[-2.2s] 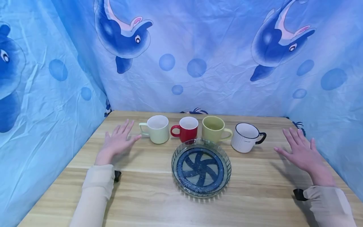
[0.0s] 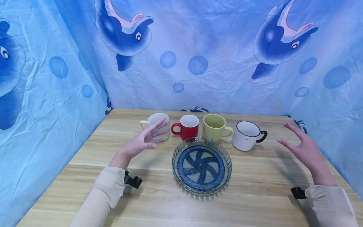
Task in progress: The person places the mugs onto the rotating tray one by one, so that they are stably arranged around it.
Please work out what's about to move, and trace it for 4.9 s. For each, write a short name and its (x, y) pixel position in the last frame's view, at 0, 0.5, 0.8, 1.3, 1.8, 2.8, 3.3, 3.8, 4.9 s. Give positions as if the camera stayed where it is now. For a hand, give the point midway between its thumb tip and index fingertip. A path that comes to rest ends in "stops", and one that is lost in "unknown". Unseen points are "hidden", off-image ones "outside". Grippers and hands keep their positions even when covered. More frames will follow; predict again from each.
left hand: (159, 130) (164, 136) (168, 141) (171, 147) (173, 151) (173, 156) stops
right hand: (282, 131) (282, 131) (282, 131) (282, 131) (279, 132) (264, 134) (263, 137) stops

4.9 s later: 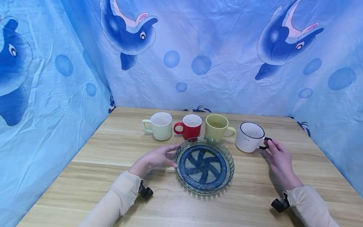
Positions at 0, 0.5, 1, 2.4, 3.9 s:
white enamel mug with black rim and handle: (250, 137) (250, 137) (250, 137) (251, 133) (222, 144)
right hand: (267, 140) (268, 139) (268, 139) (271, 135) (240, 143)

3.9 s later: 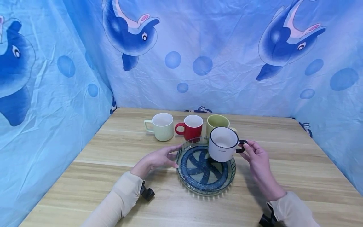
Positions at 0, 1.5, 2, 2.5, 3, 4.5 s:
white enamel mug with black rim and handle: (223, 144) (218, 148) (215, 147) (212, 145) (210, 143) (206, 143)
right hand: (242, 144) (235, 147) (232, 148) (230, 146) (225, 144) (222, 136)

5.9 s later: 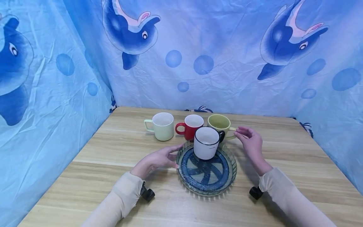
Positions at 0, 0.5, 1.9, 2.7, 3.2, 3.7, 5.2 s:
olive green mug: (219, 126) (219, 126) (220, 126) (222, 126) (231, 129) (236, 132) (232, 143)
right hand: (234, 130) (234, 131) (233, 133) (234, 135) (244, 136) (253, 138) (249, 148)

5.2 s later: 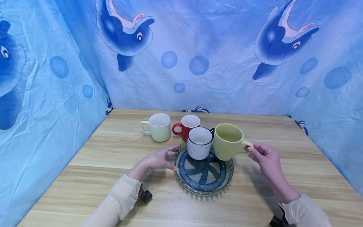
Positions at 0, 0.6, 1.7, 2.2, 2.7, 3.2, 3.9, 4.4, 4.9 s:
olive green mug: (228, 142) (226, 147) (220, 156) (220, 156) (221, 155) (221, 156) (223, 155) (224, 153) (224, 151)
right hand: (246, 147) (245, 152) (239, 155) (235, 151) (232, 146) (228, 142) (223, 137) (221, 135) (219, 133)

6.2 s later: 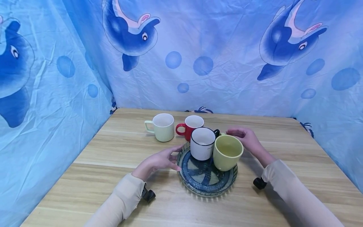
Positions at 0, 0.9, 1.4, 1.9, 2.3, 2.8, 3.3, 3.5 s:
right hand: (227, 135) (236, 154) (235, 162) (230, 163) stops

